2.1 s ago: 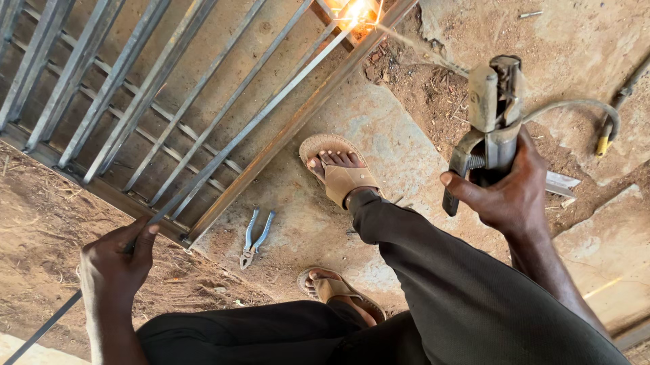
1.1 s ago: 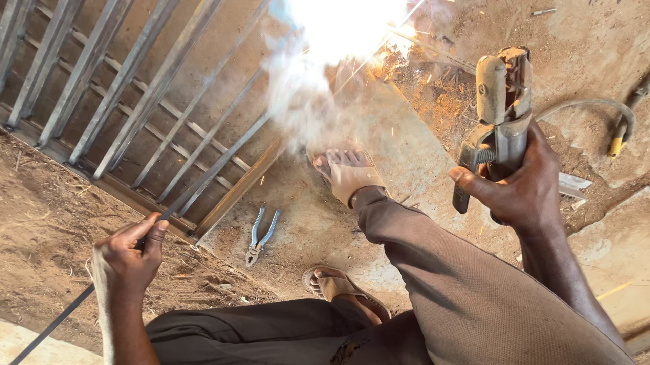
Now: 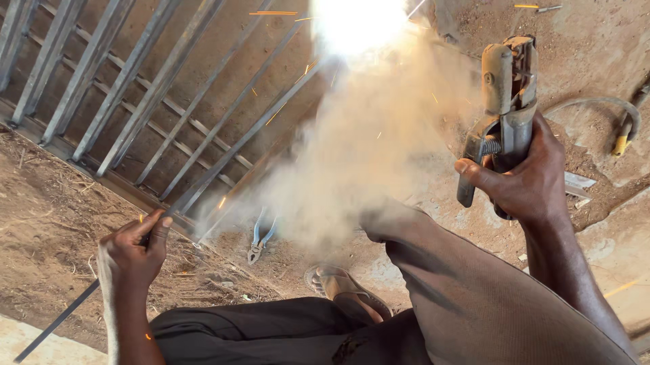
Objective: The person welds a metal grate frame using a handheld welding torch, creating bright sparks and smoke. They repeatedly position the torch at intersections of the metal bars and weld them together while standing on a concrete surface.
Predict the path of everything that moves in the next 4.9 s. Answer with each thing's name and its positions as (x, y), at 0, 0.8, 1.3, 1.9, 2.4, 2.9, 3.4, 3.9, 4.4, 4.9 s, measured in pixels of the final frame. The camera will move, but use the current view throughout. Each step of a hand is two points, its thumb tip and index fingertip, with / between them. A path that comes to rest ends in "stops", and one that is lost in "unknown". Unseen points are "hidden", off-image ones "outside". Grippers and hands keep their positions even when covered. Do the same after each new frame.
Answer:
welding electrode holder: (510, 118) (511, 136) (507, 132) (495, 119) (496, 120) (500, 127) (511, 138) (555, 123) (510, 53) (523, 37)
thin square metal rod: (203, 179) (209, 174) (205, 172) (199, 174) (199, 177) (205, 173) (209, 171) (247, 163) (246, 124) (228, 93)
left hand: (168, 221)/(158, 218) (169, 213)/(164, 206) (166, 213)/(157, 207) (162, 213)/(150, 212) (161, 213)/(155, 208) (168, 211)/(160, 207) (173, 204)/(166, 200) (190, 218)/(196, 226) (229, 157)/(222, 170) (218, 141)/(211, 148)
right hand: (464, 163)/(495, 118) (463, 176)/(491, 142) (460, 170)/(488, 140) (451, 161)/(482, 121) (454, 161)/(483, 126) (457, 166)/(485, 131) (465, 172)/(496, 149) (494, 144)/(560, 132) (517, 76)/(536, 43) (532, 67)/(552, 23)

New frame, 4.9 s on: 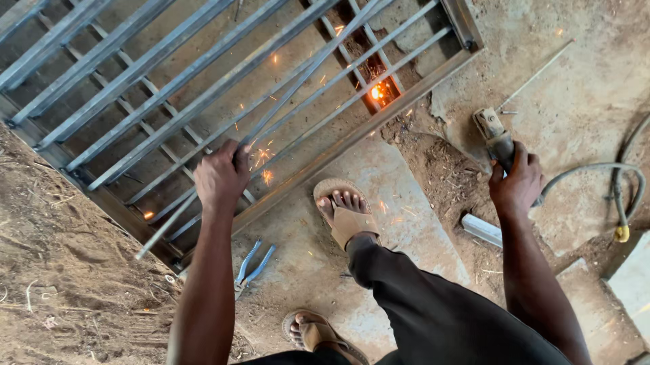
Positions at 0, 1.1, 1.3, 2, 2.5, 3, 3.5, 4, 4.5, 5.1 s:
welding electrode holder: (500, 145) hidden hidden hidden hidden hidden (441, 121) (441, 121) hidden hidden
thin square metal rod: (274, 109) (254, 103) (251, 120) (254, 121) (253, 118) (256, 108) (267, 97) (263, 100) (257, 111) (256, 119)
left hand: (249, 146)/(236, 150) (232, 140)/(221, 131) (228, 146)/(224, 137) (227, 153)/(225, 140) (225, 150)/(223, 135) (220, 147)/(218, 133) (224, 137)/(222, 122) (226, 135)/(223, 125) (227, 148)/(225, 129) (228, 148)/(225, 132)
right hand: (498, 168)/(516, 143) (356, 84)/(353, 60) (313, 89)/(301, 75) (311, 84)/(301, 81) (308, 83)/(298, 79) (291, 83)/(285, 80) (299, 82)/(289, 73) (293, 80)/(285, 76) (299, 78)/(291, 79) (311, 72)/(299, 76)

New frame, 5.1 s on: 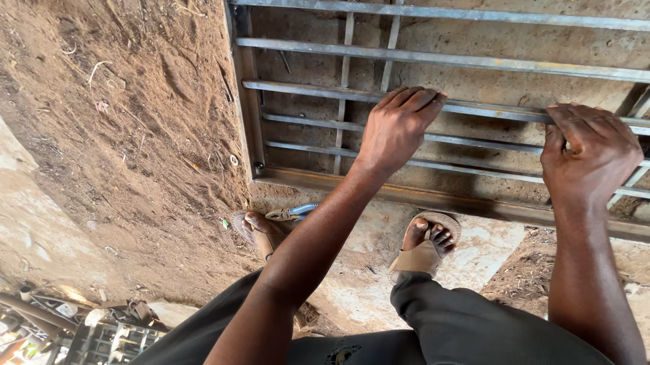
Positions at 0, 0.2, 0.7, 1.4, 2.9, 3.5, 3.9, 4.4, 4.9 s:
welding electrode holder: hidden hidden hidden (626, 310) outside outside outside outside outside
thin square metal rod: (472, 108) (477, 109) (549, 111) (571, 137) (531, 136) (528, 129) (523, 127) (527, 130) (562, 152)
left hand: (421, 111)/(440, 95) (425, 109)/(444, 96) (433, 108)/(457, 93) (453, 113)/(466, 91) (458, 103)/(465, 90) (456, 103)/(465, 88) (455, 102)/(465, 87) (462, 105)/(467, 92) (489, 86)/(509, 55)
right hand: (574, 124)/(558, 115) (570, 122)/(555, 115) (575, 116)/(563, 111) (590, 296)/(628, 315) (576, 254)/(617, 265) (577, 253)/(615, 263) (582, 256)/(616, 267) (590, 263)/(617, 269) (569, 289)/(618, 302)

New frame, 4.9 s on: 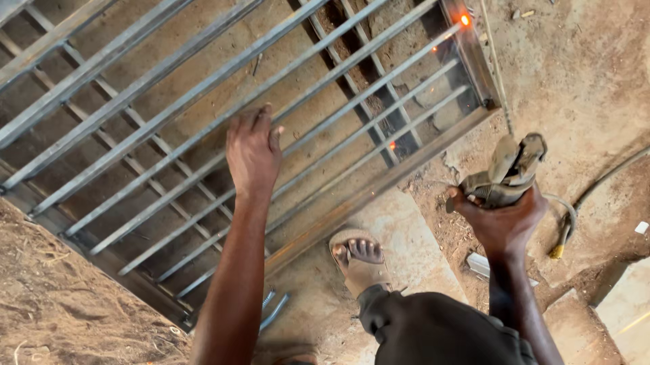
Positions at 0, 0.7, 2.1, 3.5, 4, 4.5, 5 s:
welding electrode holder: (505, 180) (482, 166) (472, 141) (474, 137) (476, 139) (493, 128) (479, 162)
left hand: (279, 129)/(268, 108) (277, 135)/(277, 117) (275, 131)/(277, 118) (277, 130)/(276, 117) (279, 132)/(278, 118) (280, 130)/(278, 116) (306, 102)/(305, 85)
right hand: (455, 191)/(487, 171) (435, 181)/(467, 161) (435, 159)/(468, 141) (438, 159)/(470, 141) (441, 161)/(470, 145) (450, 152)/(483, 134) (404, 175)/(415, 148)

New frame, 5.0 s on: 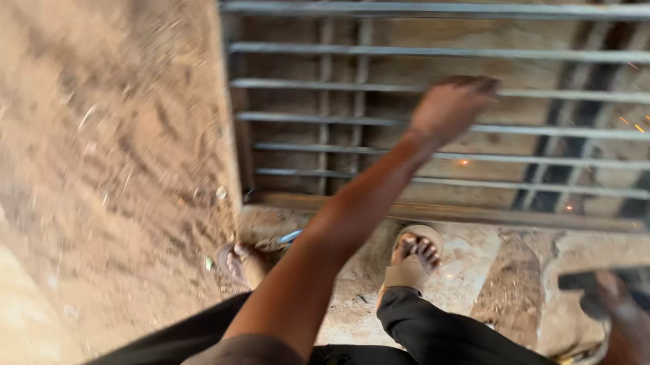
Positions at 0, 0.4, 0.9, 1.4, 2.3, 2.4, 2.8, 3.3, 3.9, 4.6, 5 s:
welding electrode holder: (622, 289) (603, 241) (560, 126) (452, 76) (379, 86) (378, 85) (375, 86) (484, 98) (449, 113) (403, 133) (381, 134)
left hand: (481, 103)/(494, 89) (496, 77)/(506, 64) (510, 87)/(524, 62) (515, 89)/(518, 75) (484, 117)/(492, 97) (483, 118)/(490, 97) (484, 120)/(492, 97) (518, 86)/(530, 59) (450, 116)/(459, 98) (446, 127)/(449, 109) (443, 132)/(440, 103)
right hand: (529, 239)/(557, 227) (532, 229)/(561, 198) (519, 195)/(531, 152) (434, 152)/(444, 77) (376, 142)/(383, 91) (376, 142)/(382, 86) (374, 138)/(379, 84) (447, 169)/(462, 121) (426, 168)/(441, 110) (398, 179)/(401, 121) (374, 177)/(386, 119)

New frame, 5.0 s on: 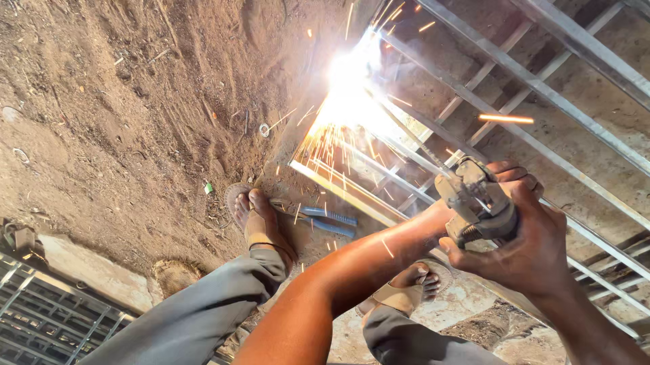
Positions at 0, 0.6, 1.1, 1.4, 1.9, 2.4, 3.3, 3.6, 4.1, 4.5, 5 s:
welding electrode holder: (479, 206) (482, 202) (485, 191) (488, 185) (499, 185) (577, 107) (576, 101) (584, 98) (593, 84) (533, 84) (472, 116)
left hand: (515, 219)/(534, 192) (512, 220)/(531, 194) (515, 218)/(533, 192) (517, 213)/(535, 187) (522, 195)/(538, 172) (527, 182)/(537, 177) (533, 173)/(540, 163) (534, 176)/(546, 170) (545, 163)/(541, 162) (536, 137)/(548, 125) (537, 176)/(544, 138)
right hand: (445, 244)/(494, 193) (455, 245)/(479, 183) (447, 232)/(489, 173) (449, 236)/(487, 177) (453, 227)/(502, 163) (556, 126)/(551, 109) (556, 107)/(551, 103) (563, 105)/(554, 100) (560, 89)/(559, 90) (499, 113)/(507, 93) (460, 156)/(500, 105)

